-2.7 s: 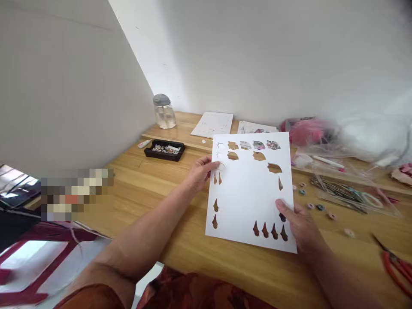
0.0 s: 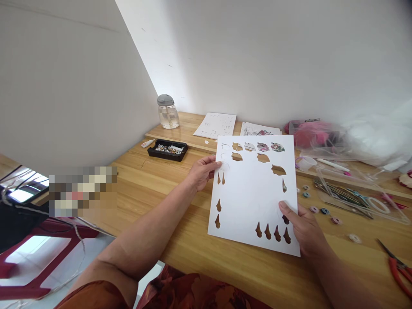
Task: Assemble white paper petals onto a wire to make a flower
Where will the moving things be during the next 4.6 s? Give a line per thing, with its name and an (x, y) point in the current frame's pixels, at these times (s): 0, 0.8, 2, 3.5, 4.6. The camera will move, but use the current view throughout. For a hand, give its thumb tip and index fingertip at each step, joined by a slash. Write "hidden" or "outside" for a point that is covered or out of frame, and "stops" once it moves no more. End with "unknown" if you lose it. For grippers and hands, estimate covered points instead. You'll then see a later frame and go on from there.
left hand: (223, 163)/(221, 161) (225, 166)/(224, 162) (215, 155)/(224, 166) (214, 153)/(221, 162) (227, 169)/(225, 165)

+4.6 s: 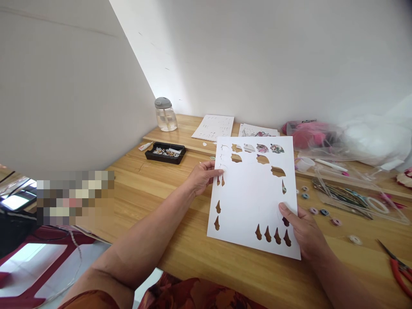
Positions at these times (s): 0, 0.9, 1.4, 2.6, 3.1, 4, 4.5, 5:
white die-cut paper sheet: (254, 195) (252, 196) (253, 194) (287, 180) (240, 155) (219, 120) (216, 128) (216, 125)
left hand: (225, 172)/(224, 167) (222, 165)/(216, 171) (222, 164)/(223, 170) (236, 191)/(235, 194) (219, 163)/(220, 157) (197, 122)/(195, 116) (201, 128)/(200, 128) (199, 125)/(196, 127)
right hand: (278, 204)/(273, 207) (276, 204)/(274, 210) (279, 203)/(273, 207) (304, 196)/(293, 194) (286, 202)/(274, 191) (278, 204)/(266, 203) (276, 204)/(266, 205) (274, 204)/(264, 207)

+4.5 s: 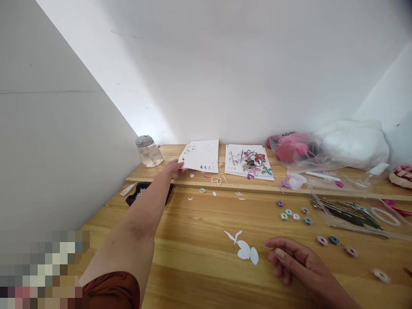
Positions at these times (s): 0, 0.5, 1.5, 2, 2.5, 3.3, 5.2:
left hand: (185, 159)/(185, 159) (184, 156)/(182, 157) (223, 165)/(222, 166) (220, 164)/(223, 163) (220, 161)/(221, 162) (229, 167)/(227, 164) unknown
right hand: (276, 248)/(267, 246) (274, 248)/(265, 249) (274, 249)/(266, 248) (275, 249)/(265, 249) (274, 248)/(265, 249) (275, 248)/(265, 248) (267, 268)/(255, 257)

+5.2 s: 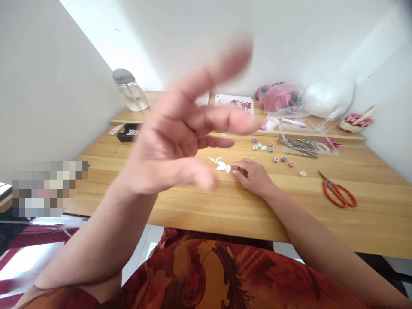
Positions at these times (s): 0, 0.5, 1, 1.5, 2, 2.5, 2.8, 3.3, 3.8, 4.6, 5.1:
white paper petal: (228, 168) (228, 170) (228, 170) (228, 169) (229, 163) (228, 164) (225, 166) (224, 167) (220, 161) stops
left hand: (216, 154)/(216, 115) (211, 161)/(218, 164) (214, 162)/(217, 159) (219, 169)/(224, 164) (216, 159)/(219, 155) (226, 168)/(226, 162) (225, 168)/(224, 166) (226, 169)/(224, 167) (221, 162)/(219, 159) stops
right hand: (235, 170)/(228, 167) (231, 171)/(227, 167) (228, 172)/(223, 166) (227, 170)/(223, 164) (231, 162)/(231, 164) (228, 165)/(227, 165) (228, 168)/(226, 168) (229, 168)/(229, 170) (265, 146)/(259, 150) (316, 176)/(310, 173) (306, 175)/(302, 171)

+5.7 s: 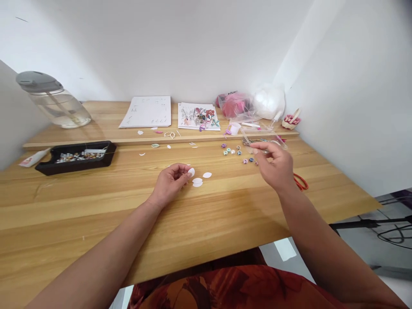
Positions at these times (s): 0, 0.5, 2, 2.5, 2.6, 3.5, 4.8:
right hand: (256, 151)/(251, 146) (194, 171)/(195, 172) (195, 175)/(199, 177) (197, 177)/(201, 178) (198, 179)/(201, 178) (195, 176)/(198, 178) (193, 179)/(195, 179)

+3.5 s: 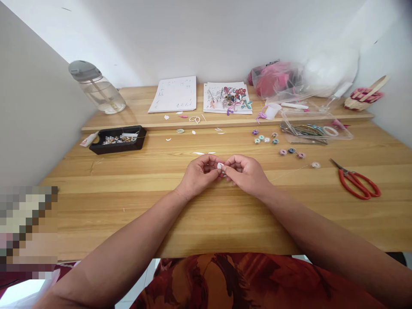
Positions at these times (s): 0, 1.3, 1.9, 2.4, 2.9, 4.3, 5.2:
left hand: (226, 170)/(224, 165) (223, 169)/(219, 164) (222, 170)/(218, 163) (222, 169)/(218, 162) (224, 169)/(218, 164) (220, 164)/(216, 159) (222, 165)/(218, 161)
right hand: (221, 167)/(225, 169) (219, 169)/(222, 170) (219, 169)/(222, 170) (219, 168)/(222, 169) (219, 168)/(222, 169) (221, 223)/(218, 216) (220, 164)/(219, 165)

